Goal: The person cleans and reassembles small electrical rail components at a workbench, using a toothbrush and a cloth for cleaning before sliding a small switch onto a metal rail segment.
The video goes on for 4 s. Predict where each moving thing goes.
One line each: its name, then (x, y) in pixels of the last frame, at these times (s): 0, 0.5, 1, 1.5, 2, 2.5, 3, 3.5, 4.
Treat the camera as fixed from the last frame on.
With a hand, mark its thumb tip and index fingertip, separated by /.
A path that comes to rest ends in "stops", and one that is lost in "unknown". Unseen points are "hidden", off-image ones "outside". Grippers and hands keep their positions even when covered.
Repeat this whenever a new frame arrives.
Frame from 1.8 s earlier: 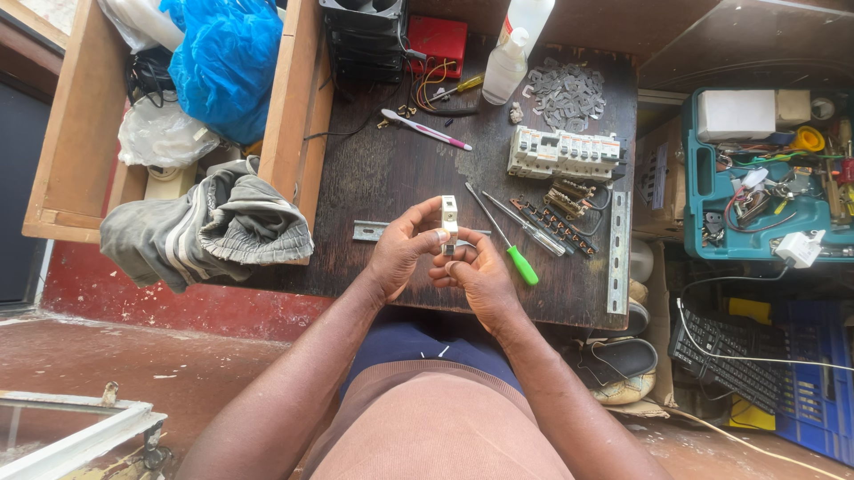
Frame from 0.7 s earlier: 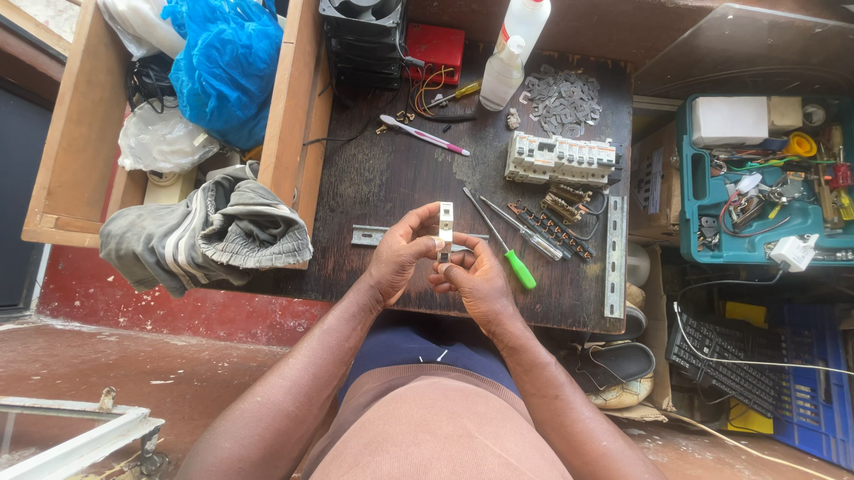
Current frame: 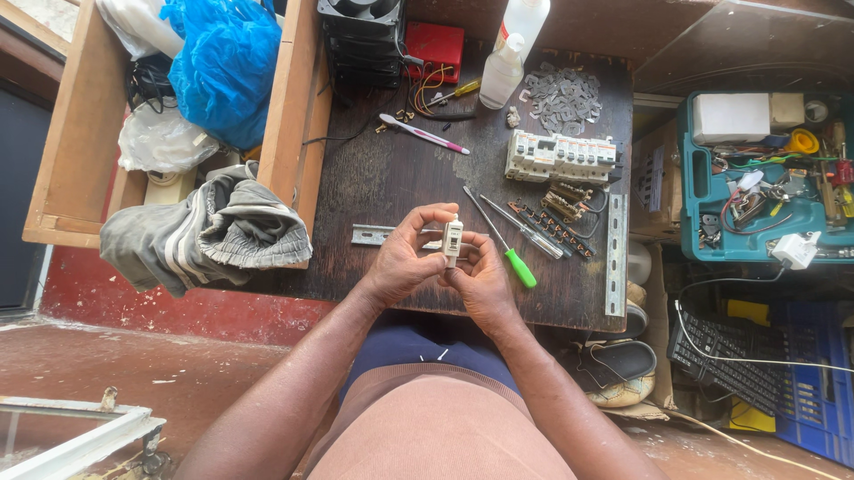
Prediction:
small white circuit breaker switch: (452, 241) (453, 241) (448, 242) (445, 243) (443, 240) (435, 239) (428, 233) (432, 232) (436, 228)
left hand: (443, 262)/(450, 220) (444, 284)/(449, 232) (445, 275)/(444, 209) (444, 270)/(443, 212) (424, 241)/(440, 222) (418, 227)/(442, 226) (415, 224)/(438, 226) (417, 222)/(442, 226) (421, 218)/(449, 218)
right hand: (443, 263)/(455, 237) (442, 272)/(461, 245) (439, 272)/(457, 247) (446, 274)/(455, 245) (452, 261)/(461, 230) (444, 267)/(441, 232) (450, 247)/(435, 242) (442, 242)/(436, 240) (443, 251)/(444, 236)

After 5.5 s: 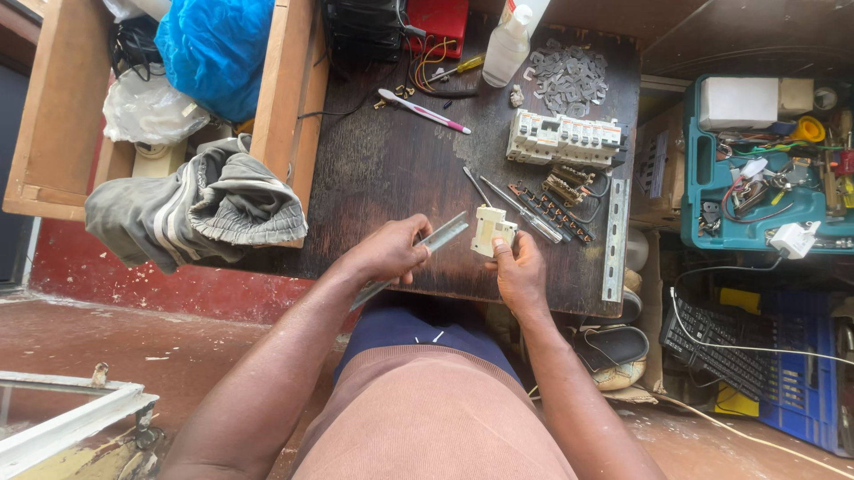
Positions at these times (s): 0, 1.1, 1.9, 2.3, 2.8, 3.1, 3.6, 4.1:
small white circuit breaker switch: (492, 232) (487, 233) (491, 234) (477, 231) (476, 235) (468, 242) (477, 233) (487, 197)
slotted metal rail segment: (408, 259) (411, 261) (408, 259) (407, 258) (403, 242) (413, 229) (414, 250) (416, 264)
left hand: (425, 252)/(428, 242) (427, 257)/(432, 249) (420, 255)/(424, 254) (409, 252)/(418, 257) (432, 228)/(412, 215) (445, 230)/(422, 206) (432, 216)/(432, 216) (433, 228)/(442, 228)
right hand: (500, 238)/(499, 234) (489, 242)/(495, 227) (503, 239)/(496, 231) (482, 240)/(488, 225) (493, 237)/(478, 231) (484, 242)/(473, 234) (488, 236)/(480, 228) (495, 205)/(498, 187)

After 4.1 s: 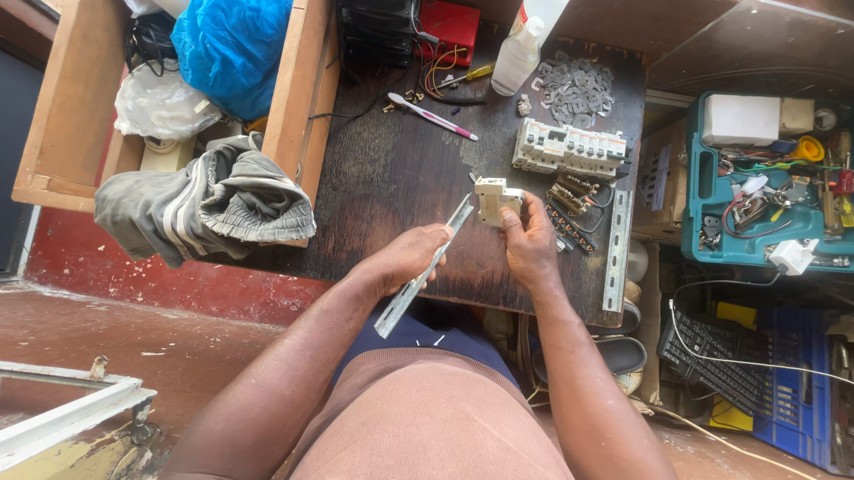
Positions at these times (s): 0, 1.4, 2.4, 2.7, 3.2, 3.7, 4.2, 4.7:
small white circuit breaker switch: (498, 201) (497, 203) (460, 208) (453, 218) (430, 220) (415, 222) (420, 224) (418, 235)
slotted metal rail segment: (424, 265) (437, 271) (491, 284) (495, 287) (501, 275) (501, 252) (508, 242) (505, 246)
left hand: (445, 229)/(452, 231) (450, 231)/(460, 223) (443, 228)/(432, 214) (436, 234)/(440, 225) (418, 223)/(423, 222) (410, 222)/(410, 223) (412, 220)/(418, 205) (405, 211)/(430, 214)
right hand: (505, 210)/(510, 192) (508, 210)/(507, 193) (472, 218)/(461, 210) (466, 227)/(453, 220) (442, 238)/(434, 227) (487, 243)/(476, 226) (508, 238)/(501, 224) (504, 243)/(495, 230)

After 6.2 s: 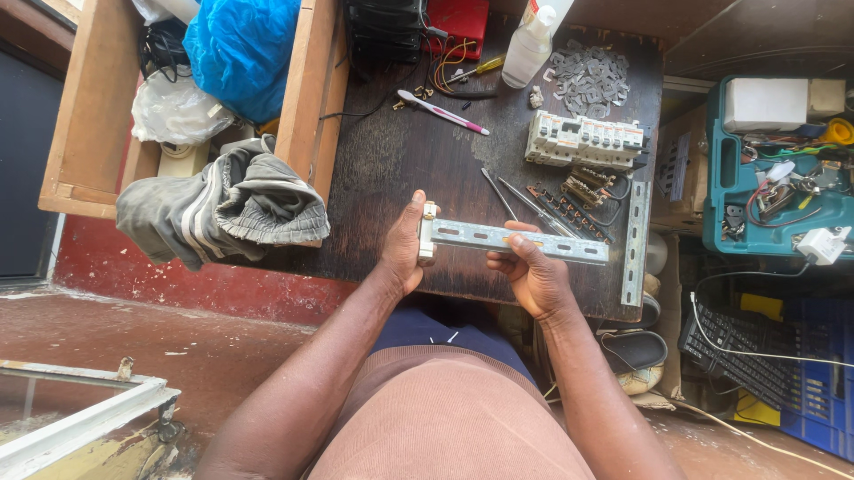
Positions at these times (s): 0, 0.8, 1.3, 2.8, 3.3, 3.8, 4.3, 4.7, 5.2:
small white circuit breaker switch: (427, 233) (431, 233) (433, 229) (461, 230) (460, 242) (462, 243) (461, 241) (460, 236) (454, 225)
slotted metal rail segment: (518, 241) (514, 239) (512, 238) (481, 230) (480, 243) (480, 242) (485, 241) (482, 236) (474, 222)
left hand: (416, 196)/(436, 215) (415, 198)/(439, 215) (416, 204)/(437, 207) (445, 210)/(459, 196) (453, 233)/(467, 204) (454, 243)/(465, 209) (474, 247)/(479, 211) (472, 240)/(480, 205) (460, 227)/(463, 193)
right hand: (517, 240)/(509, 225) (514, 238)/(506, 225) (514, 235)/(505, 222) (495, 232)/(479, 232) (498, 240)/(475, 240) (499, 236)/(479, 240) (499, 222)/(469, 230) (495, 218)/(464, 226) (493, 219)/(469, 221)

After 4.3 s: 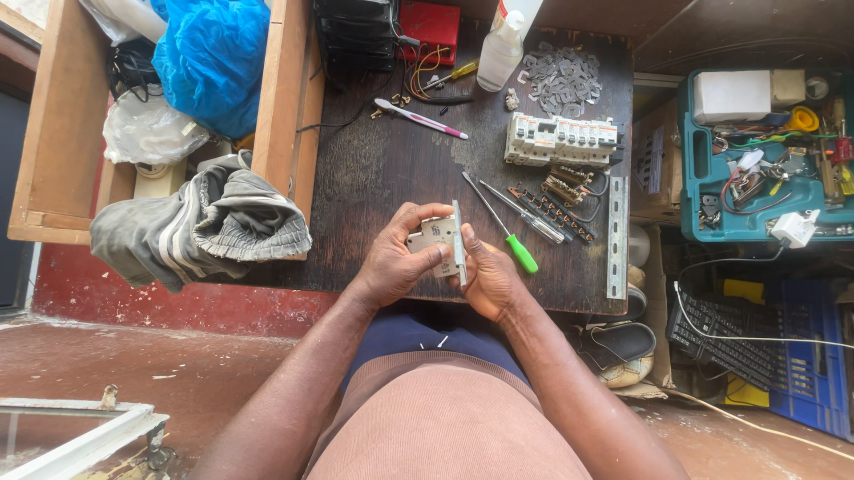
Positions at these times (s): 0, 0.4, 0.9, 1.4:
small white circuit breaker switch: (434, 245) (433, 241) (426, 231) (417, 221)
slotted metal rail segment: (459, 244) (456, 239) (446, 226) (429, 217)
left hand: (448, 250)/(450, 215) (445, 244)/(450, 209) (432, 232)/(434, 198) (413, 220)/(408, 188)

